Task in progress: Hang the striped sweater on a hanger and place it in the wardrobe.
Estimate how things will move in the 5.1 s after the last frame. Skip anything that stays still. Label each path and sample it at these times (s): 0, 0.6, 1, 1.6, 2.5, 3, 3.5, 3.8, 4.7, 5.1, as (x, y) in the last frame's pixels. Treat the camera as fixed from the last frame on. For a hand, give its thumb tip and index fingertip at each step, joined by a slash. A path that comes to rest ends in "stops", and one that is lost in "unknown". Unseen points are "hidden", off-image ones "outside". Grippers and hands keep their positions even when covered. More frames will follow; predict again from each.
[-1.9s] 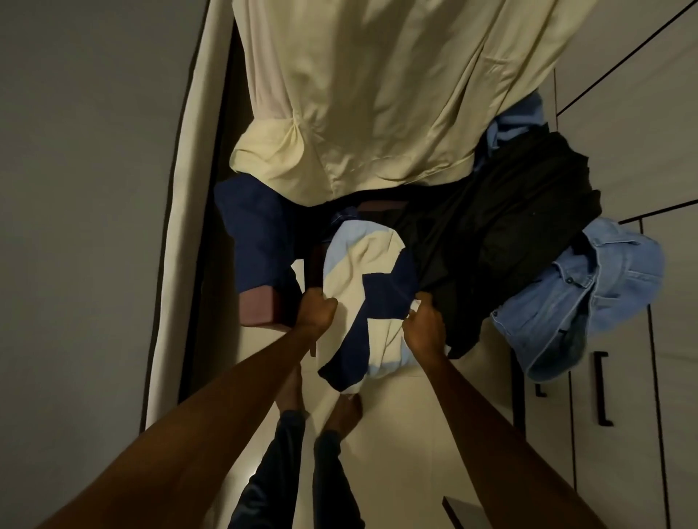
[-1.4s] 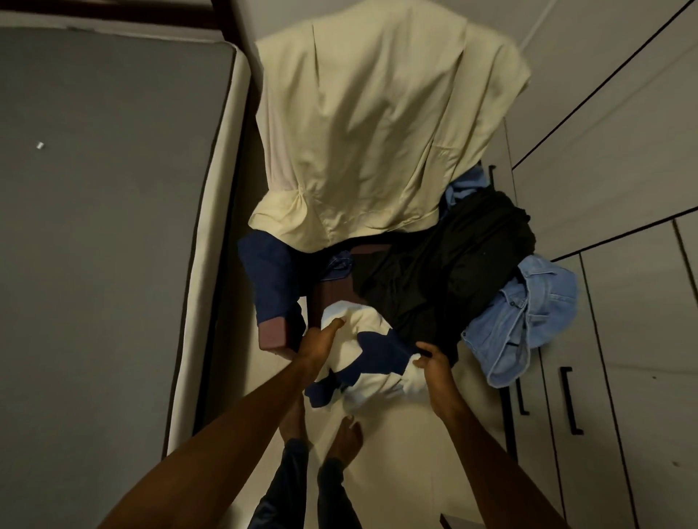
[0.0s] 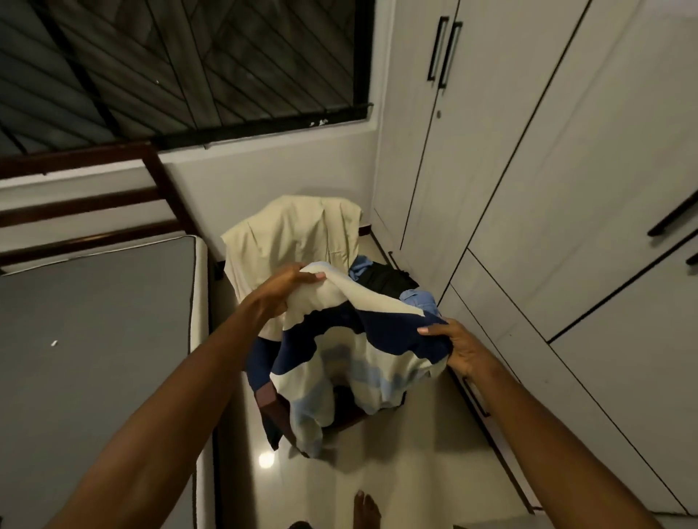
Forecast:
blue and cream striped sweater: (354, 344) (364, 385) (408, 474) outside outside outside outside outside hidden hidden
left hand: (326, 278)/(326, 274) (353, 311)/(358, 305) (447, 399)/(451, 394) outside unknown
right hand: (417, 334)/(412, 326) (423, 419)/(430, 390) (468, 510)/(476, 478) outside unknown

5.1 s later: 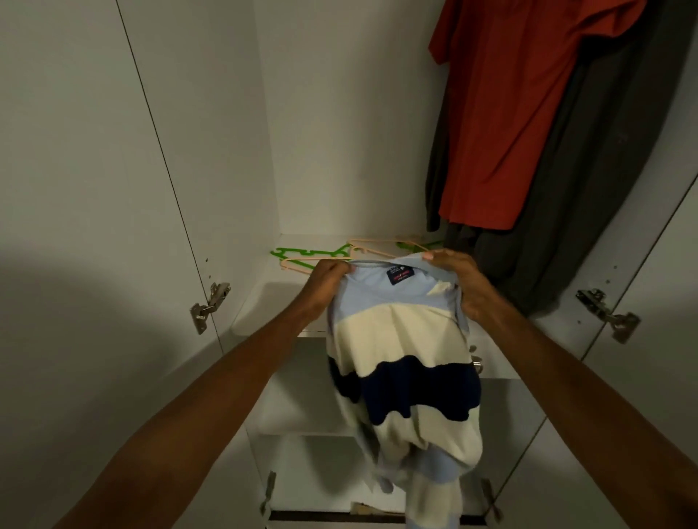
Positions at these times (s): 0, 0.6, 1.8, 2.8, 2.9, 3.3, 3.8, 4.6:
blue and cream striped sweater: (406, 376) (374, 358) (361, 368) (350, 342) (353, 343) (359, 346) stops
left hand: (353, 268)/(350, 275) (370, 262)/(345, 255) (338, 276)/(323, 271) (296, 253)/(292, 254) (298, 259)/(299, 260) (304, 282)/(299, 272) (326, 280)/(327, 276) (338, 275)/(327, 287)
right hand: (425, 272)/(420, 264) (464, 276)/(458, 282) (441, 261)/(433, 265) (411, 244)/(413, 255) (406, 250)/(407, 256) (409, 271)/(411, 280) (417, 277)/(419, 281) (389, 267)/(393, 271)

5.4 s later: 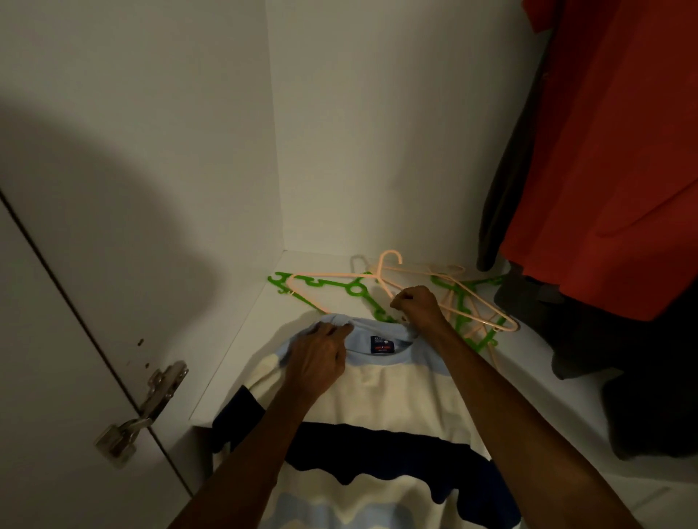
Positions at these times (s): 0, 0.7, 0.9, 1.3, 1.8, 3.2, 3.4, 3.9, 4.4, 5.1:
blue and cream striped sweater: (371, 445) (371, 445) (374, 446) (374, 446) (375, 450) (377, 446) (377, 447) (379, 439) stops
peach plastic hanger: (365, 287) (395, 187) (374, 233) (361, 283) (366, 310) (402, 318) (405, 318) (423, 330) (430, 335) (443, 328)
left hand: (340, 341)/(346, 327) (340, 352)/(342, 329) (340, 357)/(342, 327) (341, 350)/(341, 323) (350, 338)/(341, 332) (327, 331)/(329, 330) (321, 331)/(324, 324) (313, 329)/(318, 329) (312, 329)/(313, 331) (318, 322)/(320, 322)
right hand: (396, 307)/(396, 311) (413, 248)/(407, 245) (406, 273)/(401, 272) (411, 303)/(407, 305) (419, 324)/(414, 324) (430, 294)/(429, 296) (432, 296)/(432, 299) (435, 301)/(438, 304) (433, 303)/(437, 309) (436, 294)/(441, 303)

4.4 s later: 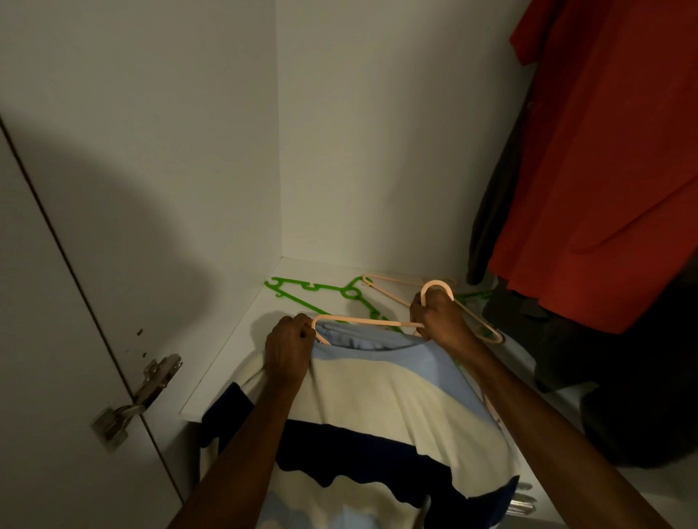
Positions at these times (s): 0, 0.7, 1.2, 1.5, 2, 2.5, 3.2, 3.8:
blue and cream striped sweater: (365, 443) (368, 444) (359, 447) (359, 446) (358, 450) (354, 456) (342, 465) (344, 464)
peach plastic hanger: (401, 330) (407, 328) (379, 326) (364, 321) (377, 336) (382, 331) (369, 330) (368, 326)
left hand: (303, 334)/(305, 335) (310, 326)/(312, 327) (319, 327)/(324, 322) (325, 330)/(325, 316) (318, 346)/(316, 340) (320, 338)/(305, 346) (292, 343)/(285, 347) (282, 344)/(275, 329)
right hand: (420, 312)/(424, 318) (424, 304)/(428, 313) (381, 305)/(379, 311) (367, 301)/(366, 305) (408, 345)/(416, 351) (427, 363)/(450, 386) (421, 354)/(451, 387) (440, 370)/(465, 398)

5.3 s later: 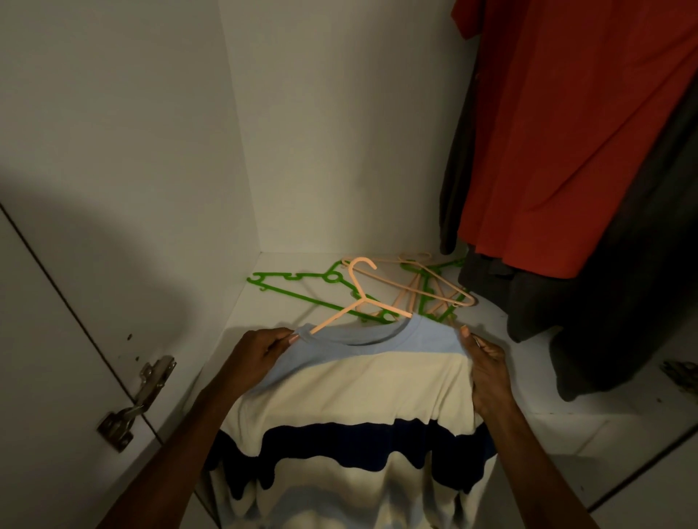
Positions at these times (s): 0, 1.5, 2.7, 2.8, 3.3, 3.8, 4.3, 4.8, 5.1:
blue and cream striped sweater: (351, 440) (385, 263) outside outside outside outside outside outside (575, 6)
peach plastic hanger: (363, 310) (430, 66) outside outside outside outside outside outside outside
left hand: (293, 337)/(300, 345) (310, 128)/(301, 150) outside outside outside outside outside outside outside
right hand: (456, 328)/(450, 339) (604, 51)/(591, 98) outside outside outside outside outside outside outside

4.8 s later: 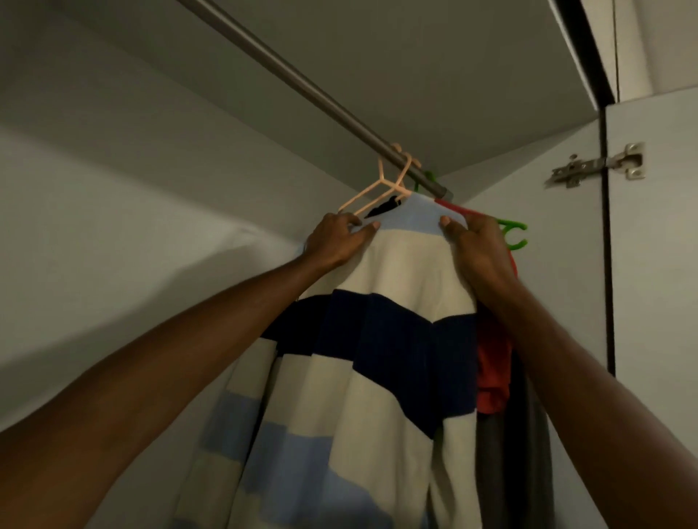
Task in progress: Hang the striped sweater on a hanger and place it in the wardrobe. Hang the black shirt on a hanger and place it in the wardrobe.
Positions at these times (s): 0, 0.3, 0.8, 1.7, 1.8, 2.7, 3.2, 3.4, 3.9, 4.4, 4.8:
blue and cream striped sweater: (354, 365) (359, 375) (373, 412) outside outside hidden hidden hidden hidden hidden hidden
left hand: (376, 223)/(360, 228) (373, 233)/(352, 232) (377, 303)/(361, 283) outside outside unknown
right hand: (446, 215)/(434, 232) (434, 228)/(431, 227) (439, 302)/(440, 290) (471, 416)/(507, 368) (473, 437)/(514, 383) unknown

